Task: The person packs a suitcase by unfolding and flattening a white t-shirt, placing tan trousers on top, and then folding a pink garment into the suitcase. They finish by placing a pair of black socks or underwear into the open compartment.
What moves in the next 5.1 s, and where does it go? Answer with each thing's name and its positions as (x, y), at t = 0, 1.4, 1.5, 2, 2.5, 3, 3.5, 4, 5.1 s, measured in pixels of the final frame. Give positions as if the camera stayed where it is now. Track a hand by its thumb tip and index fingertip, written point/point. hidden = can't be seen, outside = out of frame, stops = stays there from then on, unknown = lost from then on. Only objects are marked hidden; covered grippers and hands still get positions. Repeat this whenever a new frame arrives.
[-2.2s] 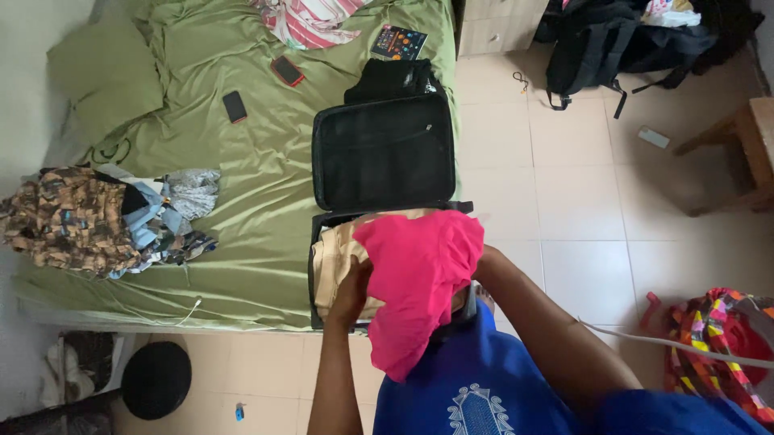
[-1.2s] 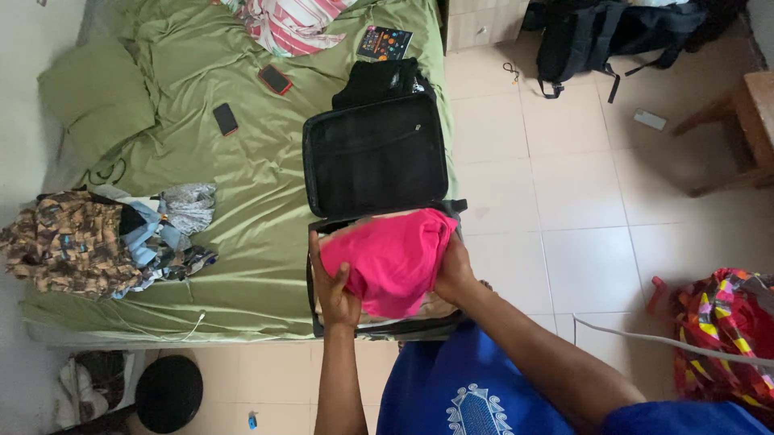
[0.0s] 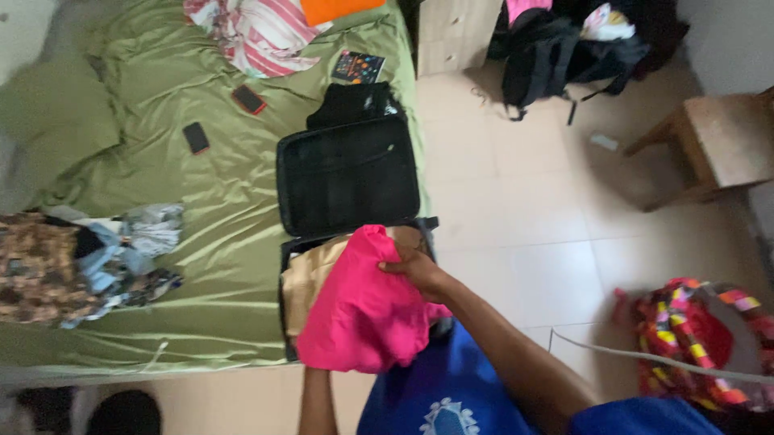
pink garment: (365, 308) (280, 269) (284, 278) (353, 296) (340, 254) (344, 276) (331, 264) (357, 249) (359, 290)
left hand: (309, 282)/(322, 274) (268, 283)/(280, 270) (271, 288)/(283, 276) (327, 301)/(341, 293) (327, 270)/(336, 261) (322, 273)/(332, 263) (318, 273)/(324, 262) (406, 304)/(403, 286) (311, 290)/(339, 265)
right hand: (378, 266)/(368, 249) (318, 249)/(306, 224) (321, 268)/(305, 238) (342, 263)/(334, 238) (378, 242)/(389, 212) (370, 237)/(371, 222) (380, 224)/(382, 214) (376, 222)/(362, 228) (361, 253)/(366, 249)

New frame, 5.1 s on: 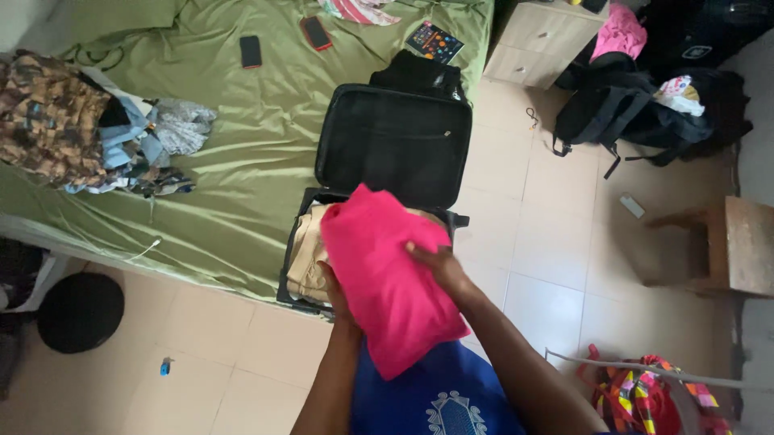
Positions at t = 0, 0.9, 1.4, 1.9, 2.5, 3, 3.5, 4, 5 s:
pink garment: (387, 278) (401, 257) (376, 227) (406, 273) (412, 271) (404, 282) (404, 280) (403, 281) (393, 273)
left hand: (337, 265)/(368, 248) (367, 251)/(368, 238) (367, 268)/(345, 236) (376, 304)/(353, 285) (424, 317)/(426, 304) (433, 338)/(421, 320) (441, 344)/(428, 325) (438, 349)/(427, 326) (440, 355)/(425, 323)
right hand: (408, 243)/(406, 240) (426, 234)/(419, 229) (409, 216)/(403, 208) (429, 274)/(438, 269) (440, 285)/(451, 267) (443, 269)/(448, 246) (427, 249)/(431, 235) (435, 297)/(424, 274) (468, 310)/(461, 290)

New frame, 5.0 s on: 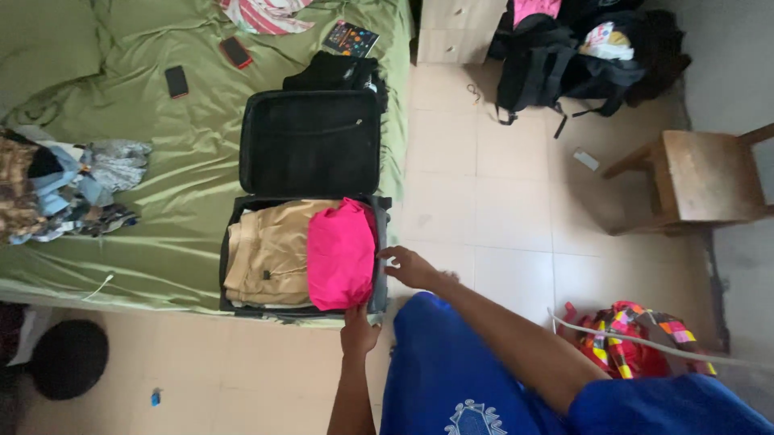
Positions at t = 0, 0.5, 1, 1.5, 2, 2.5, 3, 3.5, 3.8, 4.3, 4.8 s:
black shorts with grey lining: (331, 73) (331, 73) (331, 73) (331, 73) (331, 73) (349, 76) (348, 96) (353, 91) (355, 69) outside outside
open black suitcase: (308, 198) (318, 197) (321, 201) (320, 170) stops
left hand: (380, 324)/(364, 297) (391, 308)/(368, 294) (408, 286)/(388, 297) (418, 212)/(405, 214) (410, 111)/(412, 105) (348, 92)/(332, 103) (342, 107)/(314, 123) (352, 111)/(329, 124) (351, 78)/(333, 90) outside outside
right hand: (383, 271)/(378, 255) (421, 194)/(418, 182) (477, 115)/(472, 106) (495, 69)/(490, 64) (459, 23)/(455, 22) (402, 10)/(396, 12) outside outside outside outside/(374, 14) outside

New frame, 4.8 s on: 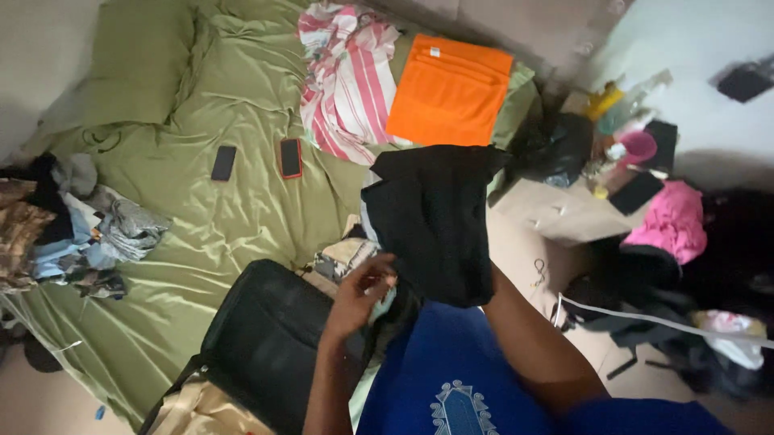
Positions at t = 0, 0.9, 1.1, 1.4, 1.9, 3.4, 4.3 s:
black shorts with grey lining: (433, 220) (459, 315) (490, 343) (500, 417) outside outside outside
left hand: (393, 282)/(393, 257) (395, 338)/(384, 310) (421, 359)/(439, 352) (427, 413)/(459, 424) outside outside outside
right hand: (436, 214)/(414, 206) (465, 312)/(459, 286) (484, 341)/(482, 317) (502, 414)/(504, 387) outside outside outside

